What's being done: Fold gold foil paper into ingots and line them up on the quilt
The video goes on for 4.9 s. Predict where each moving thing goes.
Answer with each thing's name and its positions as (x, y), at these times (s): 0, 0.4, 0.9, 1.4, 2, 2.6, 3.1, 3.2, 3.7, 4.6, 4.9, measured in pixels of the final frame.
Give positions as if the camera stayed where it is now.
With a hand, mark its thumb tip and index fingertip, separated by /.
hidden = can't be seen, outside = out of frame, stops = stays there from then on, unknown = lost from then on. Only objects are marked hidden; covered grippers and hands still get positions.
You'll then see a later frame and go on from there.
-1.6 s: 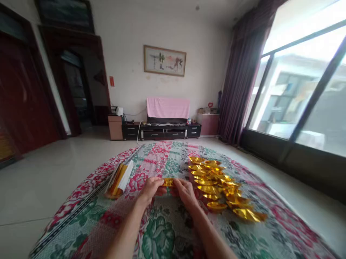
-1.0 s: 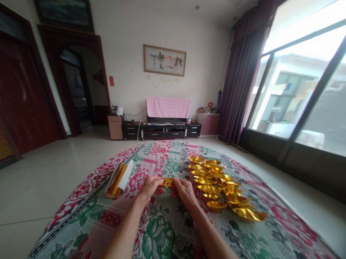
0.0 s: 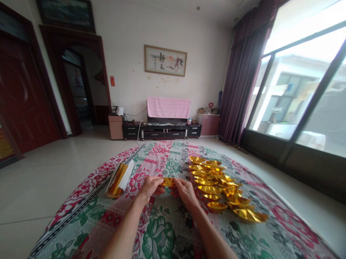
right hand: (174, 177)/(170, 181) (180, 173)/(172, 182) (178, 173)/(172, 182) (178, 176)/(173, 177) (178, 176)/(177, 172) (178, 176)/(173, 176) (176, 177)/(171, 181) (176, 178)/(172, 178) (176, 178)/(171, 182) (176, 178)/(172, 185) (175, 179)/(171, 180)

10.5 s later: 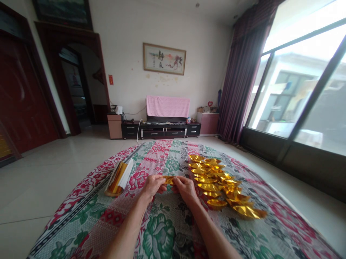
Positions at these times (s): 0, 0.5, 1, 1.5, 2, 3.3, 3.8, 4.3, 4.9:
left hand: (166, 178)/(167, 178) (165, 174)/(167, 178) (163, 171)/(165, 178) (166, 177)/(168, 178) stops
right hand: (174, 177)/(172, 180) (177, 174)/(171, 176) (179, 172)/(172, 177) (174, 176)/(171, 178) stops

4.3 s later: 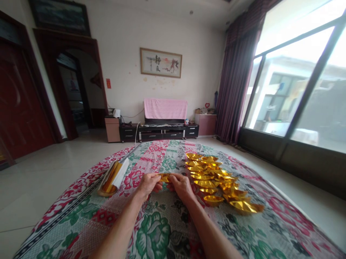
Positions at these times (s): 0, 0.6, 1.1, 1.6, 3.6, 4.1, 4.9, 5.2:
right hand: (170, 175)/(166, 176) (171, 175)/(167, 175) (171, 174)/(167, 176) (171, 174)/(167, 177) (172, 169)/(168, 175) (175, 171)/(171, 175) (180, 183)/(176, 175) (178, 183)/(174, 179)

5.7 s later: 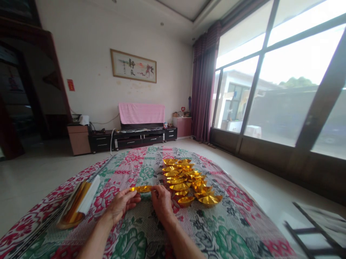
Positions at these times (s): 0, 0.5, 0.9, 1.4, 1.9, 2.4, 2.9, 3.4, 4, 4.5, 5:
gold foil paper ingot: (141, 189) (141, 189) (142, 188) (143, 187) (143, 187) (145, 186) (148, 173) (153, 163) (156, 163) stops
left hand: (138, 191)/(138, 190) (138, 190)/(138, 190) (138, 190)/(137, 189) (138, 193)/(138, 188) (139, 190)/(137, 183) (132, 187)/(138, 182) (136, 176)/(140, 175) (144, 164)/(148, 164) (148, 164)/(151, 164) stops
right hand: (155, 191)/(150, 190) (155, 191)/(150, 191) (155, 191)/(150, 191) (155, 191)/(151, 191) (156, 190)/(152, 190) (157, 189)/(153, 190) (157, 188)/(153, 184) (153, 183)/(150, 183) stops

